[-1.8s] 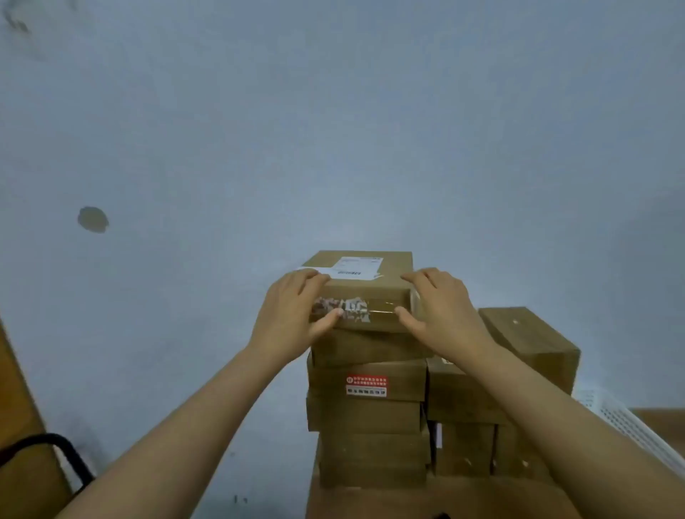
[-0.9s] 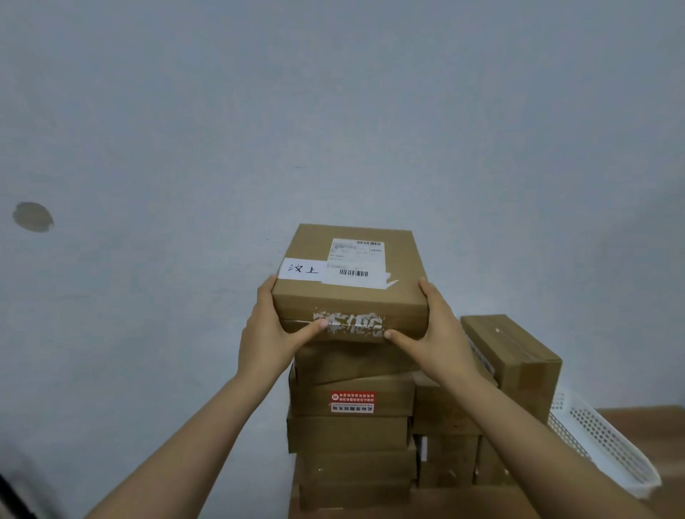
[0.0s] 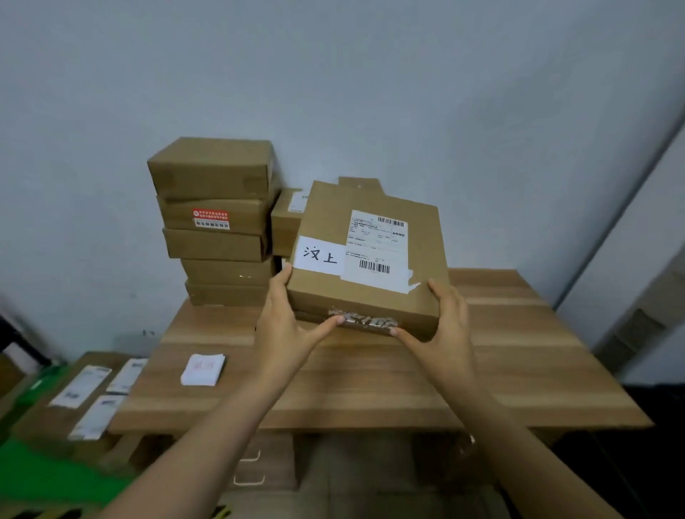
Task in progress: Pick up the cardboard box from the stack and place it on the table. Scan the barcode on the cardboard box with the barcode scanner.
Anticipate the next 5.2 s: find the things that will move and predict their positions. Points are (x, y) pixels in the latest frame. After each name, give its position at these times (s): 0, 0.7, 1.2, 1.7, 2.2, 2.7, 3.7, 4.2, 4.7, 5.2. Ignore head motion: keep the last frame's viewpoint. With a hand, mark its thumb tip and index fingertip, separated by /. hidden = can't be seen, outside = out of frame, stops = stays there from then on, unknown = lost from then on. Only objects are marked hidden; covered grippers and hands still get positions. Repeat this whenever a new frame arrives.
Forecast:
cardboard box with handwritten white tag: (367, 255) (363, 352) (368, 348) stops
black handheld barcode scanner: (279, 343) (279, 343) (279, 343) (279, 343) (272, 337) (281, 311) (406, 291) (411, 285) (371, 296) (279, 314)
left hand: (344, 318)/(290, 262) (342, 407)/(316, 375) (328, 387)/(312, 367) (272, 361)/(260, 344) (239, 359)/(239, 342) (247, 340)/(248, 320) (366, 309)/(358, 293) (368, 322)/(359, 303) (341, 322)/(330, 305) (232, 346)/(221, 338)
right hand: (390, 329)/(427, 277) (386, 404)/(400, 363) (390, 382)/(395, 361) (306, 349)/(310, 335) (261, 352)/(287, 333) (271, 325)/(296, 312) (419, 294)/(401, 280) (419, 285)/(403, 278) (378, 315)/(375, 280) (267, 325)/(290, 306)

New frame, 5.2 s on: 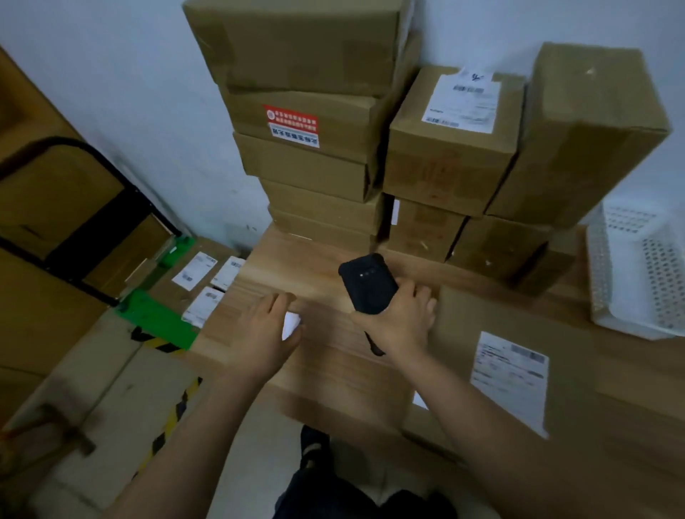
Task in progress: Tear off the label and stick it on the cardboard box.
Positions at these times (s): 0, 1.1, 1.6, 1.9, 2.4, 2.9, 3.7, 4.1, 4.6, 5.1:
black handheld barcode scanner: (374, 293) (351, 317) stops
white label with red stamp: (290, 324) (274, 324) (271, 318) (275, 267) (321, 159) (401, 98) (414, 53) (420, 80) (466, 143) (490, 202)
left hand: (301, 331)/(290, 312) (270, 331)/(268, 305) (269, 327)/(266, 302) (273, 273)/(269, 262) (316, 147)/(318, 155) (395, 66)/(401, 78) (404, 48)/(410, 45) (403, 76)/(380, 56) (491, 121)/(499, 133) (466, 191)/(472, 200)
right hand: (351, 313)/(391, 286) (287, 323)/(293, 318) (289, 310)/(285, 315) (299, 265)/(296, 269) (347, 176)/(352, 176) (438, 87)/(436, 100) (503, 89)/(479, 101) (495, 97)/(479, 120) (491, 140)/(478, 144) (560, 254)/(548, 258)

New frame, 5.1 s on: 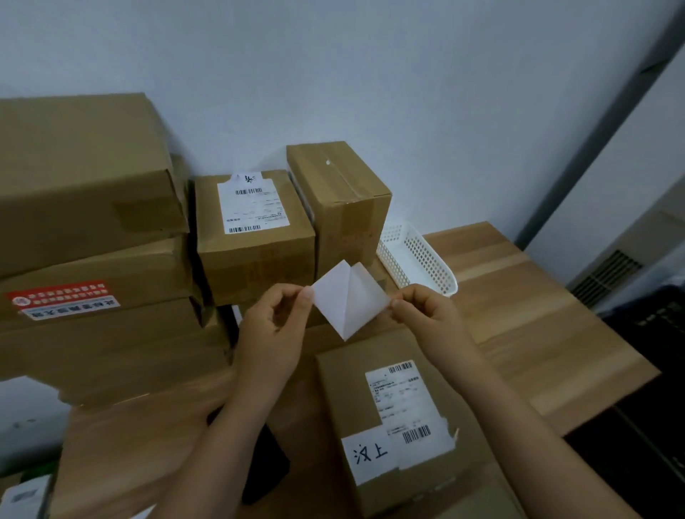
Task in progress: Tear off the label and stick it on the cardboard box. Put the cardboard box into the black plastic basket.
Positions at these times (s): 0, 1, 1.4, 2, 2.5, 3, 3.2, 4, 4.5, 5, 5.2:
cardboard box with handwritten white tag: (405, 417) (405, 417) (405, 417) (405, 417) (405, 417) (405, 417) (405, 417) (402, 415) (633, 426) outside outside
white label with red stamp: (333, 297) (356, 310) (367, 332) (343, 361) (336, 366) (339, 364) (340, 364) (346, 370) (579, 353) outside outside
translucent label backing paper: (367, 297) (432, 282) (428, 287) (428, 287) hidden hidden hidden hidden hidden hidden hidden
left hand: (307, 291)/(313, 294) (362, 328)/(363, 313) (359, 346)/(369, 329) (331, 364)/(335, 382) (328, 363)/(322, 379) (342, 381)/(321, 350) (342, 382)/(322, 349) (416, 510)/(356, 435) outside/(575, 434) outside outside
right hand: (390, 304)/(386, 311) (430, 283)/(427, 279) (378, 316)/(370, 310) (357, 348)/(359, 362) (351, 361)/(356, 358) (350, 373)/(345, 346) (349, 369)/(344, 338) (459, 483)/(466, 394) outside outside outside

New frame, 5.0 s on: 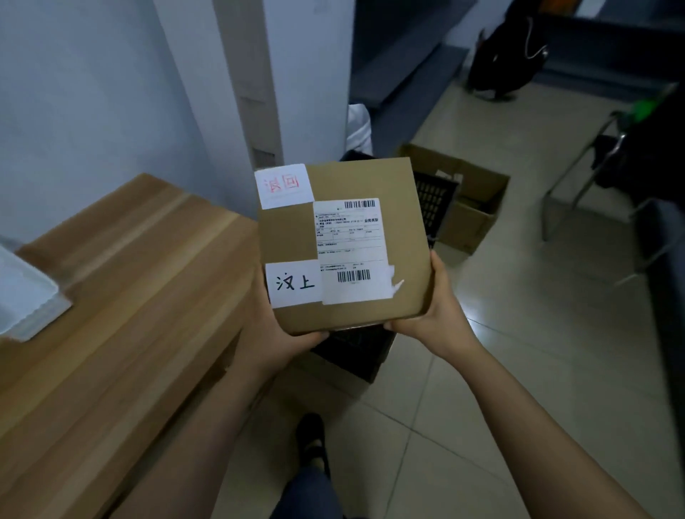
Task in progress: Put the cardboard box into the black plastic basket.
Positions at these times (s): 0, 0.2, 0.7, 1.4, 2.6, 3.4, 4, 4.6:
cardboard box with handwritten white tag: (345, 246) (377, 212) (406, 164) (385, 169) (342, 256) (322, 269) (333, 252) (333, 252)
white label with red stamp: (284, 185) (328, 150) (372, 107) (344, 140) (312, 256) (295, 272) (317, 231) hidden
left hand: (331, 331)/(284, 259) (360, 284)/(318, 217) (392, 217)/(354, 161) (411, 208)/(357, 181) (369, 275)/(334, 283) (340, 294)/(314, 297) (357, 248)/(339, 245) (375, 251)/(357, 246)
right hand: (385, 329)/(424, 248) (410, 283)/(454, 218) (431, 217)/(472, 168) (431, 197)/(423, 155) (377, 258)/(358, 230) (356, 268)/(340, 260) (360, 228)/(344, 225) (368, 225)/(347, 225)

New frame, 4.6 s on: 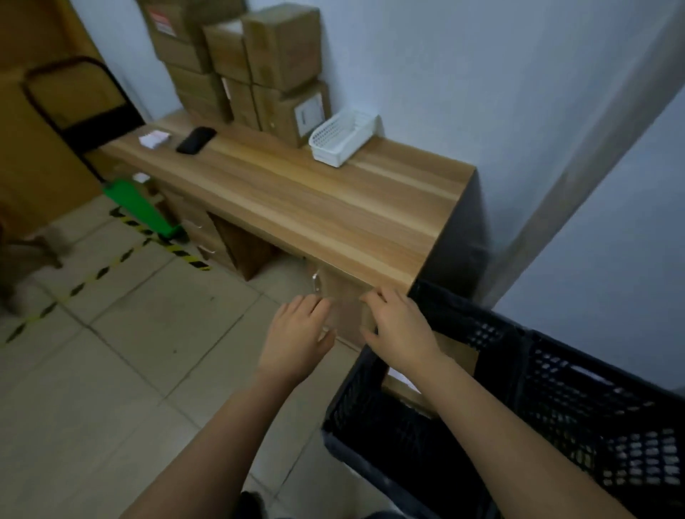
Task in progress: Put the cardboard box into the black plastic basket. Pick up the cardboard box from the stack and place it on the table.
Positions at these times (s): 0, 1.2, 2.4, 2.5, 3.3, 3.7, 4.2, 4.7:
cardboard box with torn sticker remnants: hidden outside outside outside outside outside outside (198, 79)
left hand: (332, 337)/(330, 309) (40, 159)/(33, 140) (73, 29)/(73, 16) (82, 18)/(82, 5) outside outside outside (136, 96)/(123, 58)
right hand: (362, 323)/(358, 297) (65, 146)/(63, 126) (87, 34)/(91, 17) (97, 22)/(100, 4) outside outside outside (159, 103)/(198, 82)

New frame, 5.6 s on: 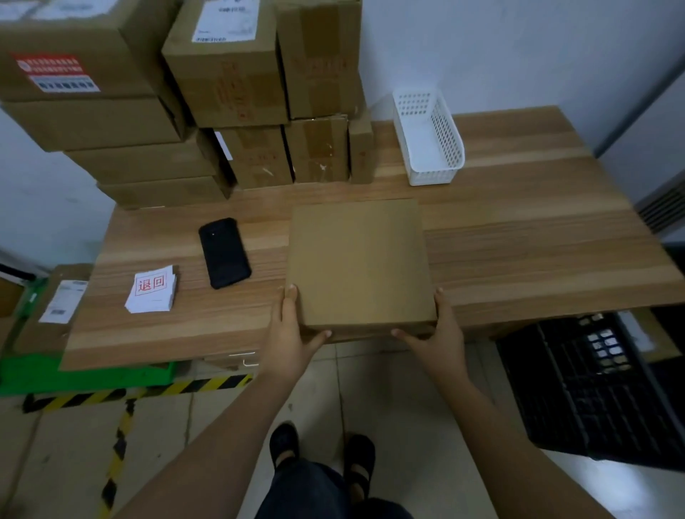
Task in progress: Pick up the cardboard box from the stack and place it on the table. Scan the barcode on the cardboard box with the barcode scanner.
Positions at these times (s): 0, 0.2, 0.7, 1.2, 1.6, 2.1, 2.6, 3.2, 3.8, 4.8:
cardboard box with torn sticker remnants: (361, 266) (368, 249) (301, 210) (217, 223) (197, 227) (267, 234) (320, 257) (332, 260) (326, 257) (312, 243)
left hand: (329, 328)/(288, 283) (337, 317)/(295, 278) (318, 296)/(285, 214) (232, 283)/(210, 226) (169, 287)/(134, 222) (227, 294)/(209, 246) (278, 318)/(258, 265) (306, 286)/(294, 244) (318, 308)/(317, 275) (200, 266)/(194, 247)
right hand: (392, 330)/(436, 288) (402, 315)/(442, 261) (334, 285)/(343, 229) (262, 283)/(273, 220) (251, 323)/(300, 261) (314, 312)/(355, 261) (365, 323)/(383, 280) (342, 316)/(380, 284) (345, 342)/(371, 277) (243, 256)/(240, 227)

